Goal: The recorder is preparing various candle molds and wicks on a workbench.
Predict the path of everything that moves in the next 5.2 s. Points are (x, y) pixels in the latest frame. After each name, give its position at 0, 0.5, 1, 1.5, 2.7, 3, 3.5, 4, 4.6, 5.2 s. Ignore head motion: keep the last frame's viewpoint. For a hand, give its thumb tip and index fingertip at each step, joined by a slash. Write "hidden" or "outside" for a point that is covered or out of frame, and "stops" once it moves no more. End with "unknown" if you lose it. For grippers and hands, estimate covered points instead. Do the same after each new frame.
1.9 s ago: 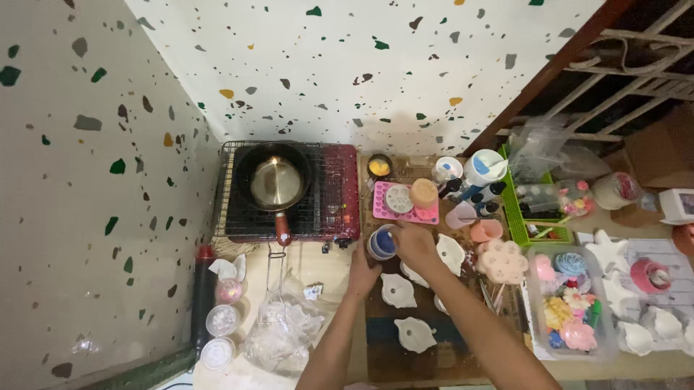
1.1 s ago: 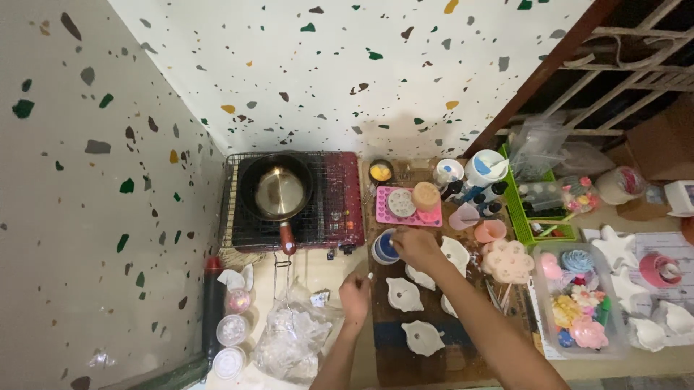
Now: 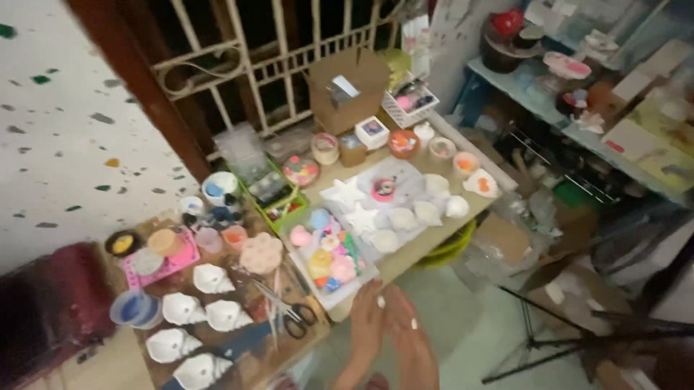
white roll of adhesive dots: hidden hidden hidden hidden (445, 216) (445, 216) (439, 219) (481, 223) (505, 190) (524, 201)
small metal wick tab: hidden hidden hidden hidden hidden hidden hidden hidden (517, 214) (529, 200)
left hand: (381, 301)/(380, 284) (502, 306)/(493, 276) (430, 239)/(427, 234) (391, 334)/(382, 335) (435, 283)/(429, 281) (451, 230)/(450, 228) (440, 229)/(439, 225) (478, 224)/(480, 231) (501, 198)/(482, 188) (532, 209)/(510, 186)
right hand: (415, 322)/(398, 295) (497, 296)/(484, 269) (483, 242)/(481, 229) (431, 219)/(429, 211) (451, 216)/(449, 213) (497, 234)/(489, 234) (510, 273)/(507, 270) (493, 249)/(489, 245) (525, 213)/(520, 211) (539, 205)/(533, 198)

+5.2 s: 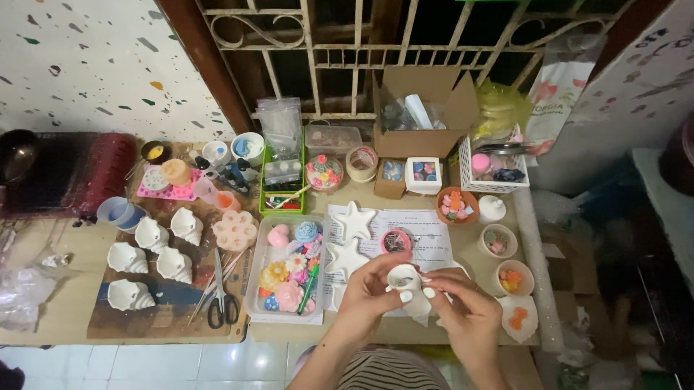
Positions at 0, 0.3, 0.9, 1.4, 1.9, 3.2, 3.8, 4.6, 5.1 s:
white roll of adhesive dots: (403, 281) (400, 294) (409, 307) (423, 315) (382, 309) (253, 299) (264, 302) (289, 279) (326, 238)
small metal wick tab: (424, 281) (427, 285) hidden hidden hidden (361, 217) stops
left hand: (406, 295)/(404, 254) (396, 307)/(410, 275) (404, 330)/(416, 282) (432, 333)/(422, 287) (390, 330)/(388, 278) (255, 306)/(252, 295) (268, 311)/(265, 298) (288, 286)/(292, 276) (318, 238)/(325, 236)
right hand: (431, 293)/(429, 282) (438, 290)/(434, 281) (437, 295)/(437, 286) (439, 294)/(442, 286) (412, 290)/(410, 281) (369, 223)/(367, 220) (366, 226)/(367, 225) (416, 246)/(413, 241) (365, 270)/(360, 262)

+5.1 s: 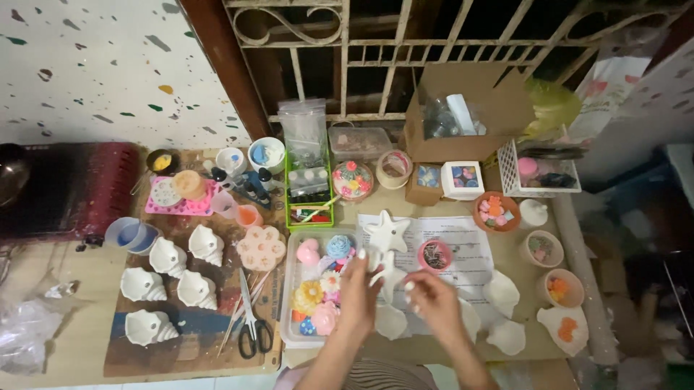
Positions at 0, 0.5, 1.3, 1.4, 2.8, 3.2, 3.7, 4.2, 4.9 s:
white roll of adhesive dots: (372, 261) (388, 261) (398, 304) (397, 305) (383, 290) (335, 261) (293, 279) (294, 282) (316, 277)
small metal wick tab: hidden hidden hidden hidden (403, 275) (391, 251) (384, 238) stops
left hand: (363, 261)/(367, 257) (375, 260)/(388, 260) (395, 320)/(402, 267) (393, 325)/(400, 268) (376, 311)/(365, 234) (334, 279)/(315, 231) (294, 287)/(274, 256) (293, 291)/(274, 262) (311, 288)/(299, 262)
right hand: (412, 291)/(406, 283) (393, 316)/(390, 310) (436, 290)/(433, 281) (432, 292)/(430, 283) (412, 279)/(401, 267) (439, 224)/(433, 213) (391, 245)/(388, 243) (388, 244)/(388, 244) (439, 262)/(440, 256)

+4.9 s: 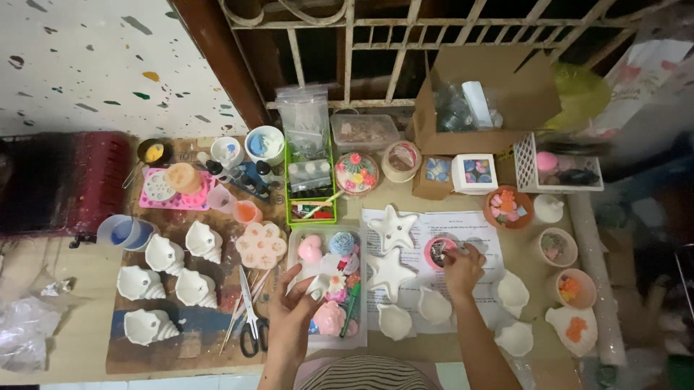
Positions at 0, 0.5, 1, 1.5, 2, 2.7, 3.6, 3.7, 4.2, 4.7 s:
white roll of adhesive dots: (318, 285) (323, 290) (381, 256) (377, 263) (394, 283) (388, 305) (395, 308) (393, 307) (390, 310) (381, 301)
small metal wick tab: hidden hidden hidden hidden hidden hidden (427, 354) (427, 352) (423, 347) (419, 342)
left hand: (312, 298)/(299, 268) (317, 300)/(305, 274) (370, 261)/(365, 242) (366, 268)/(360, 246) (393, 294)/(371, 253) (393, 320)/(381, 270) (404, 327)/(382, 266) (405, 328)/(379, 269) (400, 326)/(377, 270) (371, 298)/(379, 271)
right hand: (447, 258)/(448, 253) (448, 250)/(452, 250) (396, 318)/(394, 309) (385, 334)/(384, 326) (423, 303)/(421, 293) (432, 296)/(428, 288) (427, 300)/(428, 291) (430, 296)/(426, 288) (423, 301)/(424, 287) (421, 295)/(393, 268)

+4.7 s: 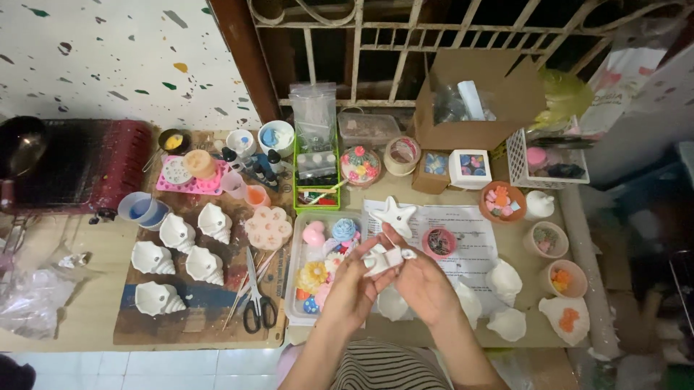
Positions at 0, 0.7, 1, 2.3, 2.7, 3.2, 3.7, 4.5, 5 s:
white roll of adhesive dots: (378, 262) (287, 273) (286, 280) (318, 267) (365, 244) (385, 228) (401, 256) (393, 270) (394, 269)
small metal wick tab: (409, 256) (392, 248) hidden (391, 251) stops
left hand: (369, 259)/(378, 240) (278, 281)/(275, 271) (277, 286)/(274, 279) (311, 268)/(306, 260) (368, 242)/(360, 236) (378, 230)/(376, 225) (405, 266)/(387, 231) (383, 283)/(383, 231) (385, 278)/(383, 230)
right hand: (415, 253)/(390, 233) (397, 253)/(395, 250) (393, 252)/(393, 250) (451, 246)/(453, 241) (440, 246)/(438, 245) (387, 287)/(385, 280) (425, 257)/(423, 251) (436, 260)/(431, 254) (424, 264)/(424, 256)

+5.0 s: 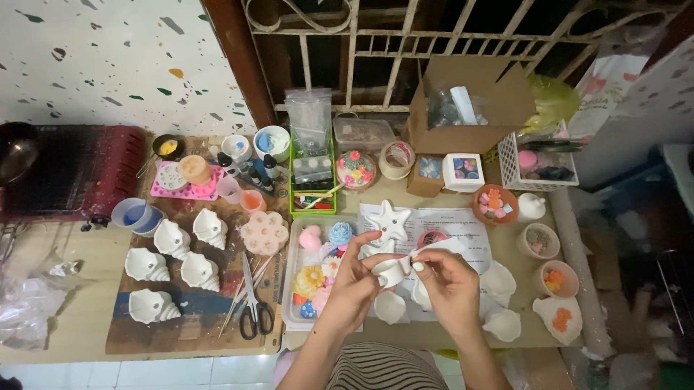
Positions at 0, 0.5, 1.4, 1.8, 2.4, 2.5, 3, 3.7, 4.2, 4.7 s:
white roll of adhesive dots: (388, 273) (385, 281) (379, 279) (378, 279) (372, 269) (362, 265) (287, 273) (301, 276) (347, 273) (375, 288)
left hand: (379, 282)/(377, 234) (388, 291)/(376, 246) (381, 289)/(367, 244) (387, 294)/(365, 241) (368, 272)/(354, 237) (358, 267)/(343, 239) (281, 274)/(272, 263) (297, 279)/(283, 266) (348, 278)/(331, 249) (373, 297)/(373, 280)
right hand: (417, 267)/(418, 259) (408, 268)/(407, 262) (401, 267)/(399, 261) (404, 271)/(404, 264) (415, 272)/(399, 253) (420, 264)/(404, 244) (384, 272)/(383, 270) (377, 267)/(380, 268) (396, 269)/(401, 241) (389, 291)/(385, 281)

